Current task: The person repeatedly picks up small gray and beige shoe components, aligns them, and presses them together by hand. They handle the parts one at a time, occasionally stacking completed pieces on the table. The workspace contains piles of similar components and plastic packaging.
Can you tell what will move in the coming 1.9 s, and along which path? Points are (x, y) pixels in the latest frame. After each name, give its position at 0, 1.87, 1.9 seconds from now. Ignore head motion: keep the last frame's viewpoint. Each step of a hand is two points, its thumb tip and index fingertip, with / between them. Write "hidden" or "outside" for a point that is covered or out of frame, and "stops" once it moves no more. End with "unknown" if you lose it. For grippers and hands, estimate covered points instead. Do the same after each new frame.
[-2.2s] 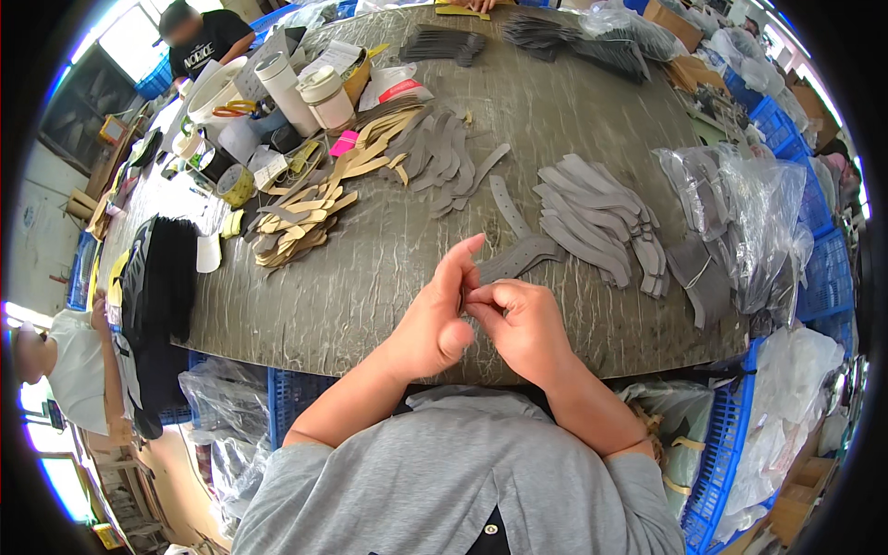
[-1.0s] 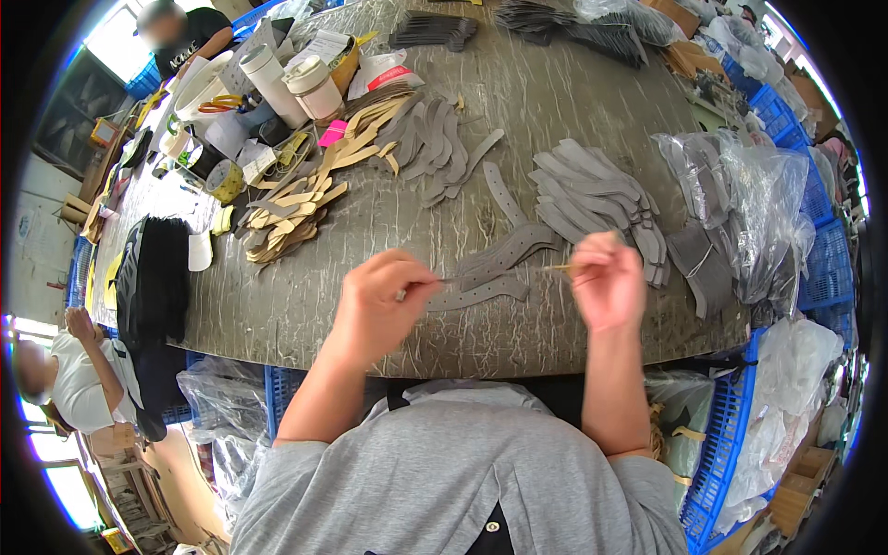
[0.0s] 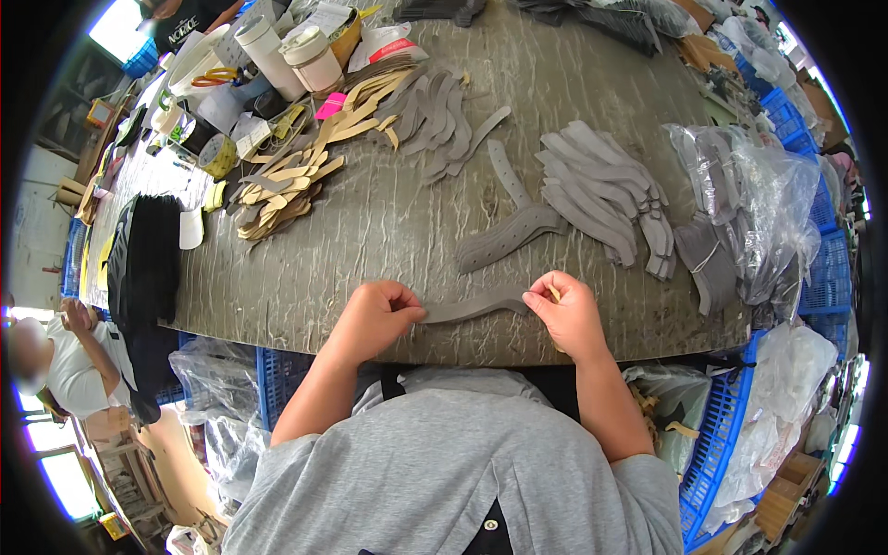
gray curved strip: (475, 305) (454, 306) (454, 306)
gray perforated shoe piece: (475, 314) (455, 310) (454, 311)
beige backing paper strips: (555, 296) (578, 323) (578, 323)
right hand: (524, 297)/(532, 287) (514, 317)/(490, 302) (514, 317)/(490, 302)

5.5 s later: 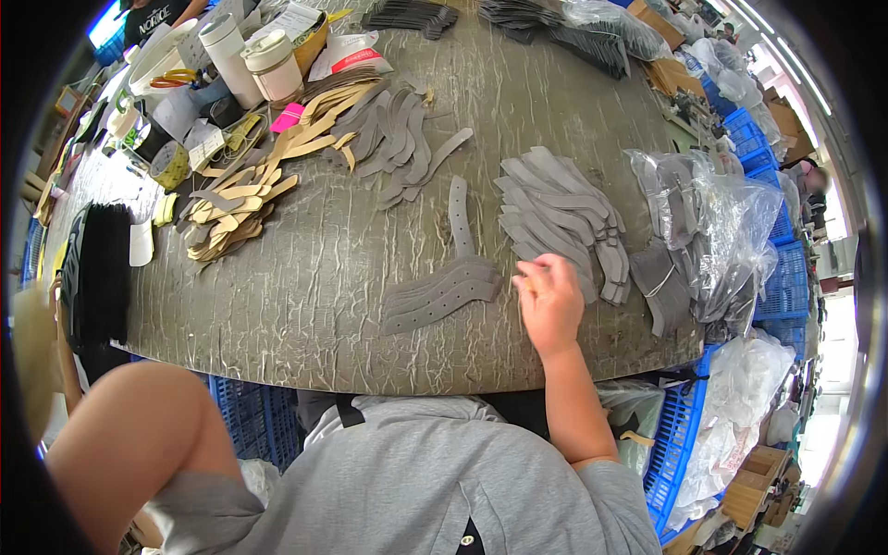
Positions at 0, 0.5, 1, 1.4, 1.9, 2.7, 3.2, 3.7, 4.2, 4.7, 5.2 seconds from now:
gray curved strip: hidden (529, 245) (532, 262) (456, 376) (468, 395) (489, 383) (429, 386) (433, 319) (470, 333) stops
beige backing paper strips: hidden (547, 266) (567, 287) hidden hidden (500, 294) hidden hidden hidden hidden hidden
right hand: (517, 283)/(522, 268) (539, 269)/(549, 254) (546, 285)/(557, 279) (471, 327)/(477, 320) (460, 338)/(463, 343) (477, 285)/(474, 300) (494, 263)/(492, 265) (520, 339)/(523, 332) (509, 330)/(517, 317) stops

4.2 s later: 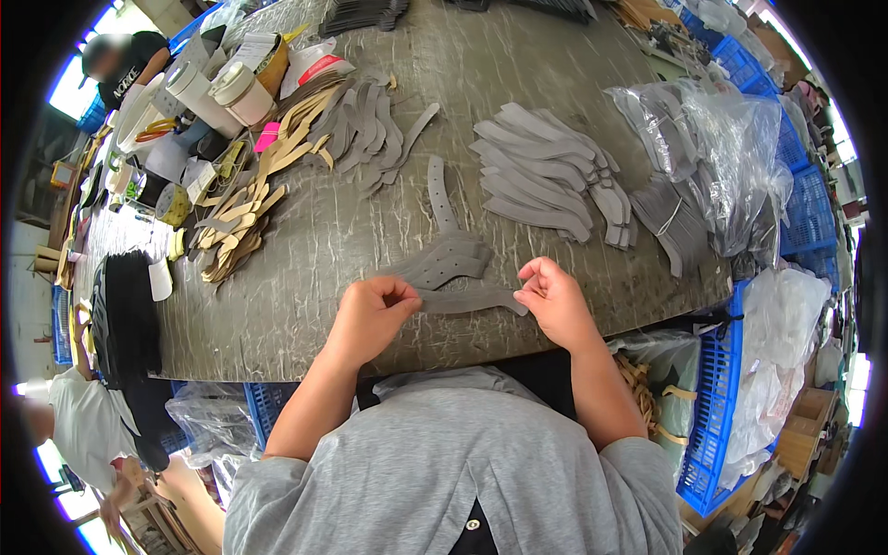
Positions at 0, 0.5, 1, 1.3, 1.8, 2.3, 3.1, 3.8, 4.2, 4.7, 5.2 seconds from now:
gray curved strip: (469, 300) (470, 298) (468, 298) (468, 298) (454, 296) (445, 298) (444, 299) (405, 279) (330, 330) stops
gray perforated shoe piece: (475, 294) (475, 294) (475, 294) (475, 294) (454, 298) (445, 300) (443, 302) (405, 283) (330, 330) stops
beige backing paper strips: hidden hidden hidden (520, 295) (565, 320) (552, 328) (558, 310) hidden hidden hidden (458, 302)
left hand: (413, 303)/(411, 302) (414, 299)/(409, 296) (414, 297)/(409, 293) (416, 297)/(412, 293) (417, 295)/(412, 289) (420, 295)/(409, 292) (421, 300)/(413, 302) (429, 293)/(402, 250) (480, 337)/(451, 242) (462, 364)/(442, 241) (467, 366)/(435, 231)
right hand: (514, 293)/(520, 278) (512, 293)/(519, 275) (511, 292)/(519, 274) (512, 294)/(519, 279) (498, 317)/(490, 298) (487, 328)/(461, 302) (481, 295)/(477, 276) (430, 303)/(429, 278) (433, 319)/(432, 301) (418, 325)/(420, 317) (421, 307)/(422, 309)

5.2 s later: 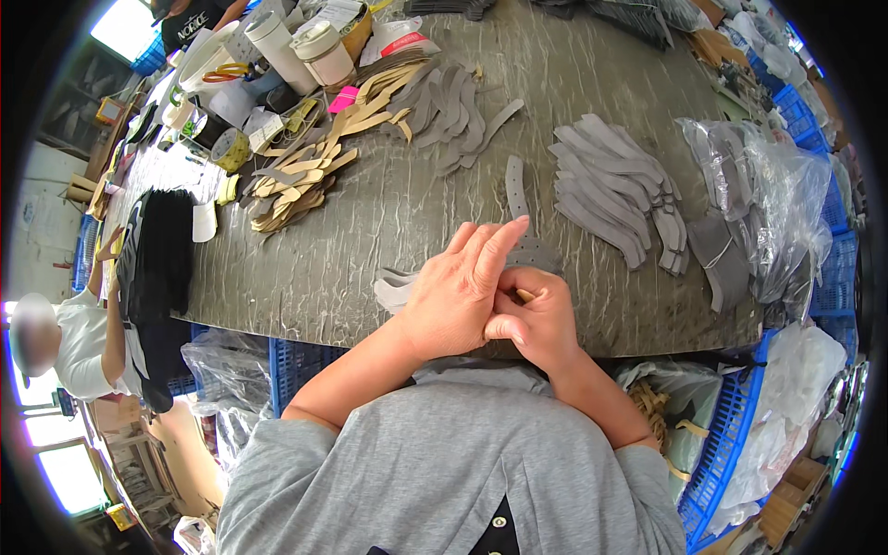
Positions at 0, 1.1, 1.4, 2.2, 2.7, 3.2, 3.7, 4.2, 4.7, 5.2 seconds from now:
gray curved strip: hidden (475, 266) (500, 318) (500, 271) (496, 274) (511, 271) (505, 273) (499, 274) stops
beige backing paper strips: (523, 294) (492, 320) (520, 302) (586, 308) (562, 298) hidden hidden hidden hidden hidden
left hand: (529, 355)/(517, 220) (465, 207)/(487, 222) (489, 278)/(500, 264) (436, 261)/(430, 257) (445, 269)/(438, 265) (444, 260)/(439, 258) (446, 271)/(440, 269) (444, 261)/(438, 259) stops
right hand: (486, 292)/(486, 294) (501, 257)/(502, 261) (525, 245)/(515, 252) (570, 278)/(564, 276) (542, 259)/(542, 254) (669, 421)/(669, 424) (554, 290)/(562, 284) (546, 285)/(554, 281) stops

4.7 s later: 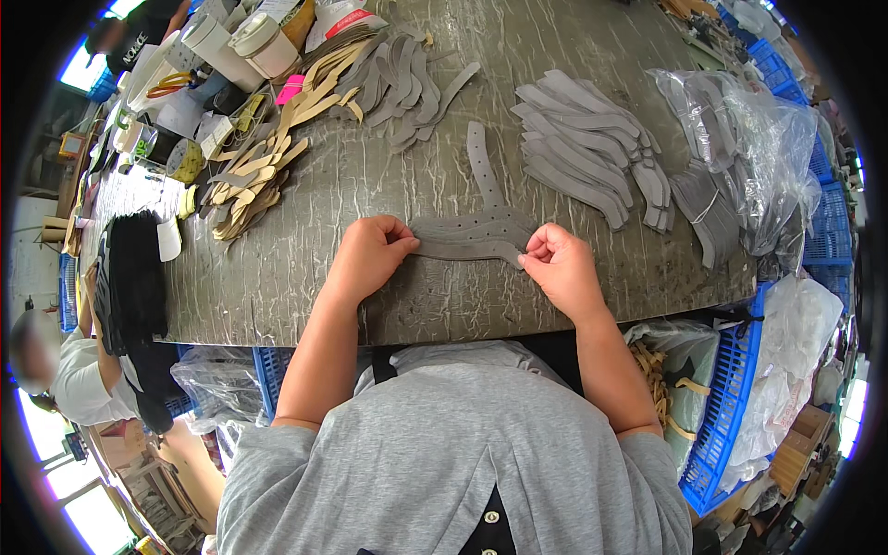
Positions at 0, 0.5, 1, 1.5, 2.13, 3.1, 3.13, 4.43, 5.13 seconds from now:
gray curved strip: (469, 250) (470, 250) (469, 247) (455, 248) (449, 245) (357, 291) (357, 291) hidden hidden
gray perforated shoe piece: (469, 254) (469, 254) (469, 254) (449, 251) (448, 247) (357, 291) (357, 291) hidden hidden
beige backing paper strips: hidden hidden hidden hidden hidden hidden hidden (604, 246) (553, 276)
left hand: (411, 242)/(405, 243) (414, 242)/(407, 242) (413, 240)/(406, 241) (417, 239)/(408, 236) (430, 250)/(426, 241) (505, 330)/(469, 191) (503, 333)/(469, 191) (395, 248)/(392, 242) (411, 238)/(402, 236)
right hand: (521, 257)/(531, 252) (521, 257)/(530, 250) (526, 261)/(536, 252) (500, 278)/(472, 249) (458, 256)/(458, 238) (446, 294)/(452, 283) (446, 294)/(451, 283) (655, 193)/(652, 198) (515, 229)/(524, 224)

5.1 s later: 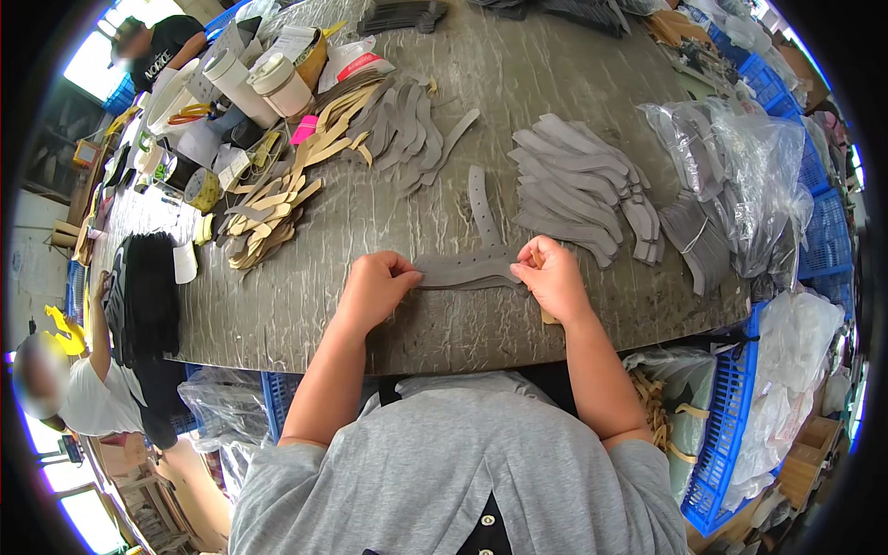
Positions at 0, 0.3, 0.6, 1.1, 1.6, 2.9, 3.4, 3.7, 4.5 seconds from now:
gray curved strip: (468, 276) (468, 278) (468, 278) (456, 279) (450, 278) (380, 321) (380, 321) (380, 321) hidden
gray curved strip: hidden hidden hidden hidden hidden hidden (452, 297) (469, 343) (480, 273)
gray perforated shoe piece: (468, 282) (468, 282) (468, 282) (468, 282) (445, 283) (380, 321) (380, 321) (380, 321) hidden
beige backing paper strips: (548, 311) (547, 312) (547, 317) (566, 287) (567, 289) hidden (483, 348) (498, 341) (579, 303)
left hand: (415, 276)/(407, 274) (418, 276)/(410, 275) (417, 276)/(410, 275) (419, 277)/(411, 276) (420, 277)/(413, 272) (494, 364)/(473, 233) (430, 238)/(460, 245) (471, 305)/(481, 284) (408, 281)/(405, 281)
right hand: (512, 268)/(520, 263) (513, 269)/(523, 263) (514, 272)/(524, 266) (503, 294)/(471, 275) (502, 293)/(465, 276) (451, 322)/(452, 312) (474, 289)/(476, 294) (500, 282)/(502, 283) (574, 255)/(577, 255)

